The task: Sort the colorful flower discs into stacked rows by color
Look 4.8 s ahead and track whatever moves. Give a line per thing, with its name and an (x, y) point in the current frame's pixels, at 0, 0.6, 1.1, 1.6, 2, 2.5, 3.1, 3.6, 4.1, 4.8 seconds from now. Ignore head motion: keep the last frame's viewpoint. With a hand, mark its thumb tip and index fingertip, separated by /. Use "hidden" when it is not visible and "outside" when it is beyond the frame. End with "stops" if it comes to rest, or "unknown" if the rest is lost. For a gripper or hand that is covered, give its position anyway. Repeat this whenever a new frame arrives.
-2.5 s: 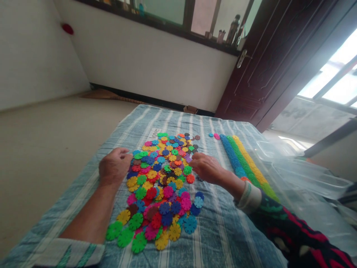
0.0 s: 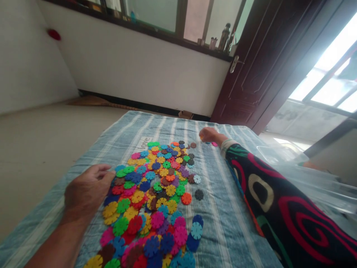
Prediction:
right hand: (205, 141)/(201, 140) (204, 144)/(201, 139) (203, 145)/(200, 140) (203, 141)/(200, 136) (201, 156)/(197, 154) (196, 174)/(193, 174) (184, 162)/(179, 162) (183, 162)/(182, 165) (181, 173)/(177, 174) (172, 157)/(169, 158)

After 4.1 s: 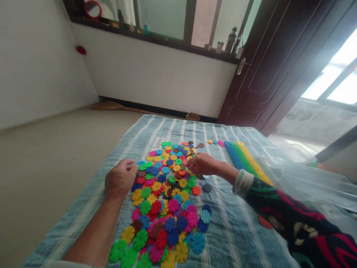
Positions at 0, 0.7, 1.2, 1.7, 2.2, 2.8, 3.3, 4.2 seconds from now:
light blue flower disc: hidden hidden hidden (176, 147) hidden hidden (173, 145) (215, 142)
right hand: (191, 168)/(188, 169) (183, 154)/(180, 155) (180, 155)/(181, 158) (177, 145)/(178, 144) (175, 149)/(177, 148) (175, 146)/(173, 144) (175, 145)/(173, 144) (212, 142)/(213, 141)

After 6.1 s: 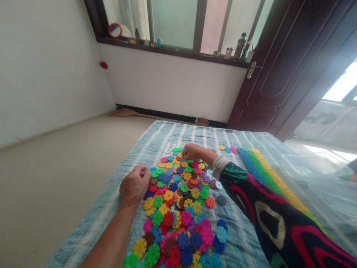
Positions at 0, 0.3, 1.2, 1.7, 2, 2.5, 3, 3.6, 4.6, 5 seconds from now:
pink flower disc: hidden hidden (187, 158) (233, 148) (233, 149) (235, 150) stops
right hand: (187, 159)/(186, 160) (187, 162)/(184, 159) (187, 160)/(185, 159) (229, 147)/(229, 148) (230, 149)/(230, 149) (211, 152)/(209, 151) (189, 191)/(184, 186) (195, 190)/(191, 189) (209, 233)/(210, 225) (209, 238)/(204, 227)

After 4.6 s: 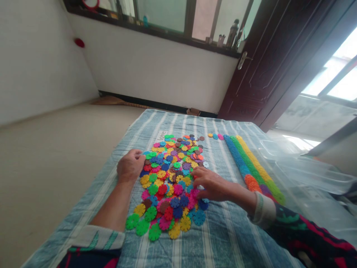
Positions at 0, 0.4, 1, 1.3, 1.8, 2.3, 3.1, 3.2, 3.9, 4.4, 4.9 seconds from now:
pink flower disc: hidden hidden (194, 194) (207, 162) (220, 136) stops
pink flower disc: hidden hidden hidden (193, 193) (193, 193) (193, 193) (193, 193) (193, 193) hidden hidden (193, 204)
right hand: (194, 199)/(195, 193) (194, 202)/(190, 195) (195, 199)/(196, 197) (208, 163)/(211, 162) (222, 137)/(222, 137) (221, 138)/(221, 136) (197, 185)/(199, 183) (194, 195)/(196, 190) (192, 198)/(196, 192) (194, 202)/(195, 194) (190, 214)/(192, 206)

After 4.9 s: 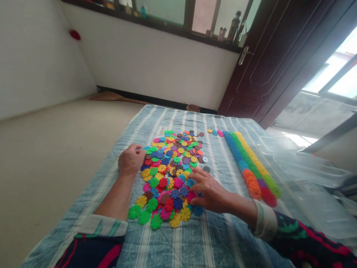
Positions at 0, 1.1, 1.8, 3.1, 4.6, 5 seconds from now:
pink flower disc: (192, 197) (222, 138) (219, 131) stops
right hand: (189, 206)/(191, 198) (220, 140)/(221, 142) (220, 135)/(222, 133) (192, 167)/(193, 167) (184, 182)/(181, 179) (181, 183)/(179, 187)

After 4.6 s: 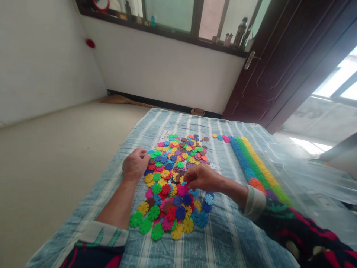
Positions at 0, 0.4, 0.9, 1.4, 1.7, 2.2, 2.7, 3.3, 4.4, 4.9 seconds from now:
pink flower disc: (182, 189) (181, 190) (220, 145) (225, 138) (226, 139) (230, 140) (235, 141) stops
left hand: (147, 155)/(146, 152) (147, 155)/(146, 152) (146, 154)/(144, 152) (146, 154)/(143, 152) (146, 154)/(143, 152) (146, 154)/(144, 152) (154, 149)/(151, 144) (195, 178)/(189, 172) (186, 178)/(184, 180) (187, 179)/(187, 178)
right hand: (188, 189)/(185, 186) (184, 190)/(183, 194) (218, 147)/(218, 148) (227, 141)/(225, 139) (228, 141)/(226, 138) (224, 141)/(222, 140) (220, 193)/(218, 190) (226, 197)/(223, 197) (219, 200)/(218, 205) (217, 199)/(218, 205)

